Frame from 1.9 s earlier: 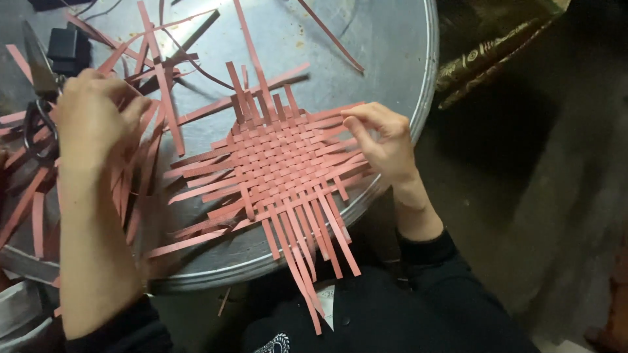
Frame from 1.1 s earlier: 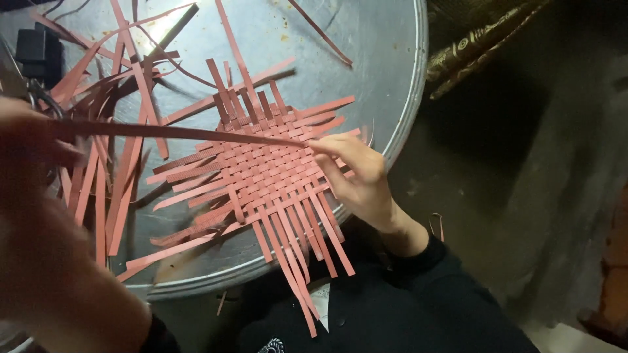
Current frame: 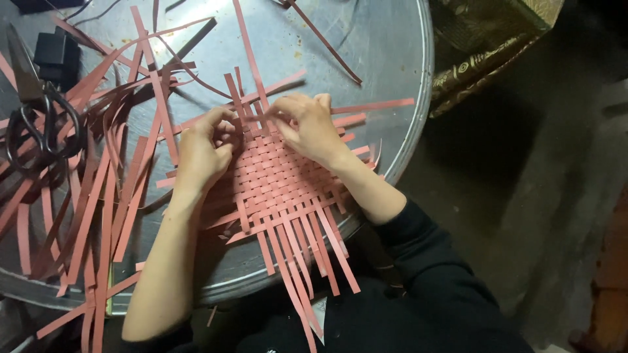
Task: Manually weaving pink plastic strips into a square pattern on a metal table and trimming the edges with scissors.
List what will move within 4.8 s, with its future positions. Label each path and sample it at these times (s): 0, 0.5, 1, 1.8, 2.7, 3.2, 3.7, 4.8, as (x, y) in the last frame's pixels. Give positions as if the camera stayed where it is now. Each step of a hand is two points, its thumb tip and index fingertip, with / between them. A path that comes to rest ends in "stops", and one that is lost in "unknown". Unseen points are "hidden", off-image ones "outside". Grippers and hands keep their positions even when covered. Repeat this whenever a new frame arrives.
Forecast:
long pink plastic strip: (339, 110) (327, 105) (319, 107) (331, 91) (217, 52) (332, 75) (321, 81) (340, 106)
left hand: (233, 143)/(240, 124) (242, 143)/(244, 129) (243, 144)/(241, 131) (255, 142)/(252, 132) (245, 126)/(241, 122) (250, 130)/(254, 127) (254, 135)/(255, 127) (263, 140)/(263, 141)
right hand: (268, 119)/(267, 118) (266, 126)/(260, 124) (257, 133)/(251, 125) (271, 130)/(257, 114) (249, 118)/(249, 110) (260, 141)/(254, 140) (271, 121)/(267, 119) (286, 125)/(284, 123)

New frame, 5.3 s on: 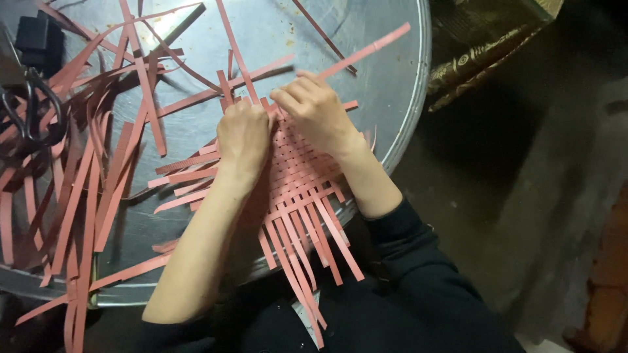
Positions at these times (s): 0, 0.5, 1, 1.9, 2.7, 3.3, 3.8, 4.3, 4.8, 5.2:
woven pink mat: (279, 162) (273, 166) stops
long pink plastic strip: (332, 71) (157, 44) (166, 44) (157, 43) (279, 110) (317, 58) (331, 86) (329, 92) stops
left hand: (273, 117)/(256, 119) (249, 106)/(242, 127) (251, 107)/(243, 131) (250, 111)/(238, 136) (259, 121)/(257, 121) (260, 122)/(258, 117) (261, 133)/(258, 123) (263, 134)/(257, 119) (208, 119)/(216, 116) (229, 122)/(230, 121)
right hand: (283, 99)/(275, 96) (275, 96)/(266, 85) (251, 107)/(260, 86) (250, 95)/(251, 85) (268, 121)/(262, 121) (268, 105)/(257, 100) (274, 116)/(270, 109) (272, 127)/(269, 113) stops

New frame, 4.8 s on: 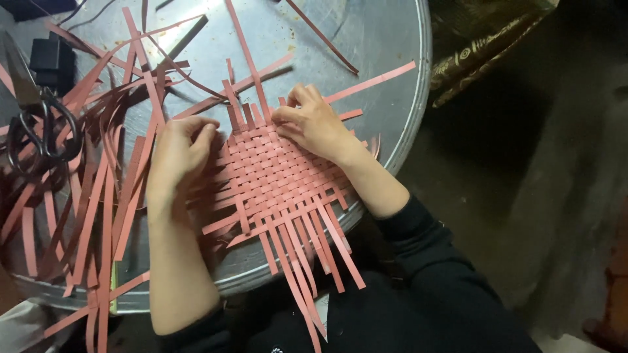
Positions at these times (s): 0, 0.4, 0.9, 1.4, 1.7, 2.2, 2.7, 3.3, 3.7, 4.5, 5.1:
long pink plastic strip: (334, 97) (335, 96) (324, 105) (324, 111) (328, 112) (330, 108) (343, 103) (313, 111) (314, 111) (256, 61) (283, 114)
left hand: (216, 128)/(223, 124) (236, 130)/(237, 129) (225, 130)/(235, 130) (238, 131)/(238, 130) (238, 132)/(236, 132) (179, 116)/(184, 108) (206, 151)/(208, 148) (265, 145)/(271, 137) (275, 129)/(281, 124) (274, 113)/(270, 122) (276, 117)/(275, 124)
right hand: (278, 132)/(277, 122) (280, 134)/(277, 122) (274, 147)/(258, 125) (273, 147)/(261, 125) (272, 148)/(265, 131) (273, 143)/(259, 119) (279, 135)/(275, 102) (309, 89)/(307, 86) (307, 120)/(307, 110) (289, 108)/(287, 110) (291, 131)/(290, 122)

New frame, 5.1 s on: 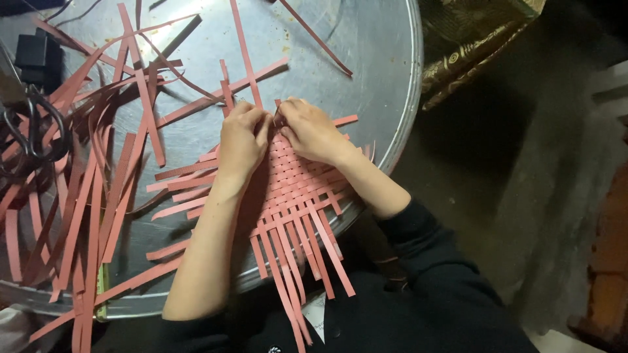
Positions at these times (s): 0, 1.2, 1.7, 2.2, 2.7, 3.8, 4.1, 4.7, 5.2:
long pink plastic strip: (277, 114) (358, 108) (315, 119) stops
scissors with dark blue handles: (18, 104) (18, 104) (12, 103) (27, 112) hidden (359, 164) (336, 186) (329, 191) (327, 188)
left hand: (270, 117)/(269, 123) (274, 132)/(273, 125) (49, 115)/(21, 125) (75, 111)/(1, 108) unknown
right hand: (285, 131)/(284, 122) (292, 122)/(289, 110) (440, 259)/(449, 228) outside (351, 209)/(354, 207) (360, 202)/(359, 179) (362, 197)/(338, 208) (346, 190)/(338, 215) (341, 186)/(338, 218)

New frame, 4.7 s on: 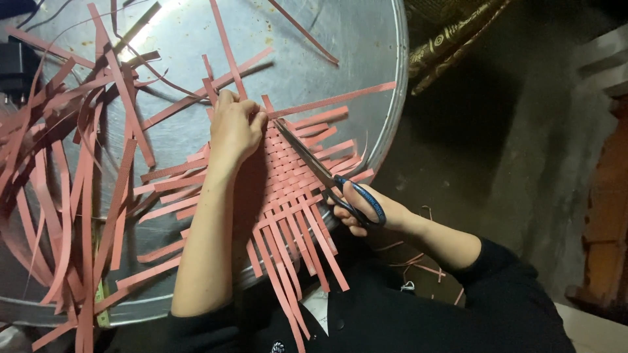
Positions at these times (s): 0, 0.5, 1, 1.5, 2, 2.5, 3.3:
long pink plastic strip: (309, 106) (309, 107) (308, 110) (307, 114) (310, 116) (308, 112) (350, 52)
scissors with dark blue handles: (327, 179) (324, 176) (321, 176) (318, 175) (314, 173) (317, 172) (320, 161)
right hand: (344, 177)/(337, 203) (338, 173)/(337, 206) (332, 172)/(329, 203) (320, 173)/(327, 206) (314, 173)/(321, 204) (309, 176)/(334, 213) (318, 173)/(336, 191)

